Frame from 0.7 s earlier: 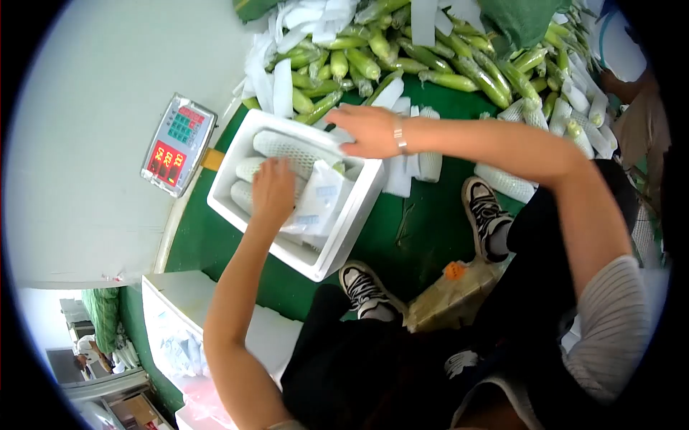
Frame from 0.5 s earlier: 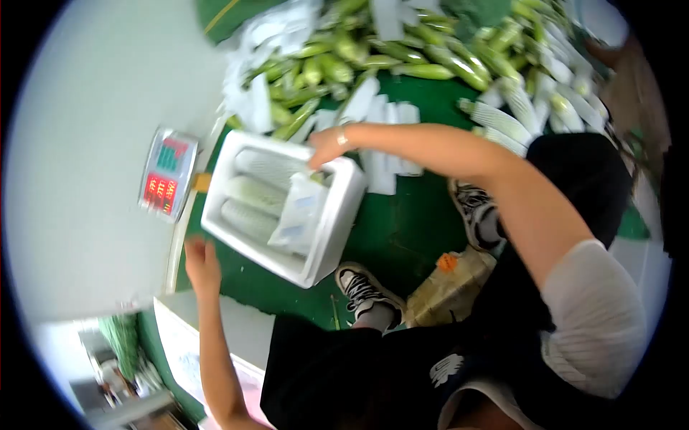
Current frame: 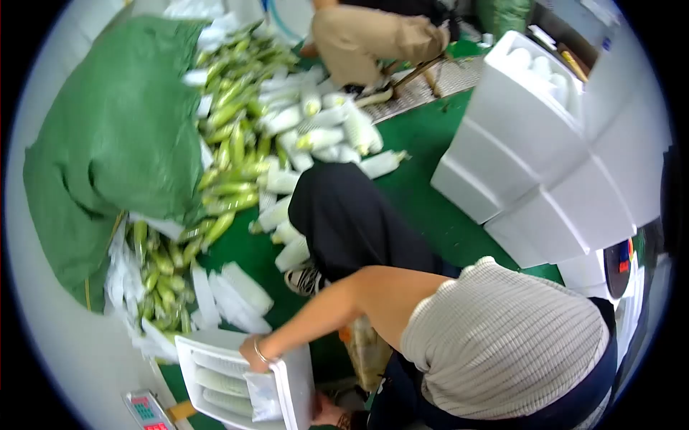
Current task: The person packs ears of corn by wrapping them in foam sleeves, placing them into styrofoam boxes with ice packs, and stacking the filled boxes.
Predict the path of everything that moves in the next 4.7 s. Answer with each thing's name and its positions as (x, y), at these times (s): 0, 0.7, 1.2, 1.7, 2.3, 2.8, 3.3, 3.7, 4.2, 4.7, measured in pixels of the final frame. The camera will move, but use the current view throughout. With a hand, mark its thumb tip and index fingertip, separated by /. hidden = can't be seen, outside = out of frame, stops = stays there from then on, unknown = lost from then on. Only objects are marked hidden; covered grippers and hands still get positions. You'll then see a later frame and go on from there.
white foam box packed with corn and an ice pack: (245, 384) (547, 14) (555, 50) (571, 49) (562, 59) (537, 43) hidden hidden hidden hidden
left hand: (281, 391)/(288, 375) (439, 18)/(445, 35) (365, 111)/(362, 101) (273, 199)/(277, 198) (247, 223)/(252, 221) (257, 241)/(258, 237) outside unknown
right hand: (263, 368)/(261, 358) (600, 29)/(594, 33) (597, 38)/(608, 29) (593, 57)/(609, 43) (583, 73)/(598, 51) (577, 56)/(581, 39) (237, 189)/(207, 155) (171, 346)/(150, 346) (190, 344)/(174, 353) (194, 355)/(181, 361)

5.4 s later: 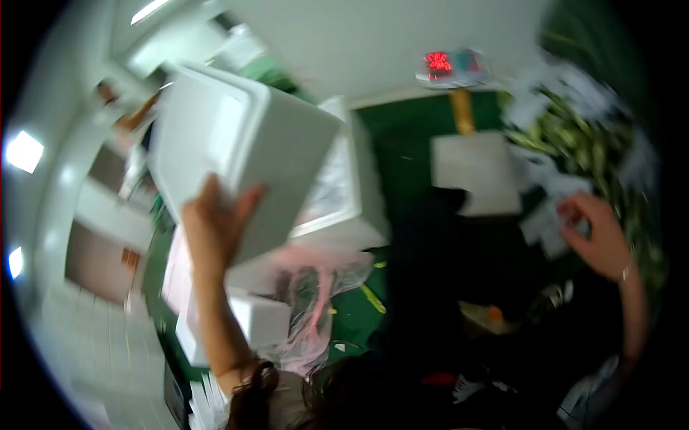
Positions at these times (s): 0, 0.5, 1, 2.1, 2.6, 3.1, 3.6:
empty white foam box: (239, 156) (511, 175) (524, 177) stops
corn ear in white foam sleeve: hidden (575, 306) (575, 306) (596, 279) (615, 278) stops
sleeved corn ear with protruding green end: hidden hidden hidden hidden (587, 340) (572, 337) (596, 314)
corn ear in white foam sleeve: hidden hidden hidden hidden hidden (549, 392) (591, 345)
left hand: (259, 190)/(224, 206) (513, 202)/(500, 187) (575, 255)/(580, 246) (594, 277)/(591, 263) (594, 303)/(596, 294) (565, 358)/(575, 360) (609, 327)/(615, 321)
right hand: (569, 230)/(568, 214) (592, 323)/(597, 319) (584, 341)/(596, 335) (589, 301)/(601, 301) unknown

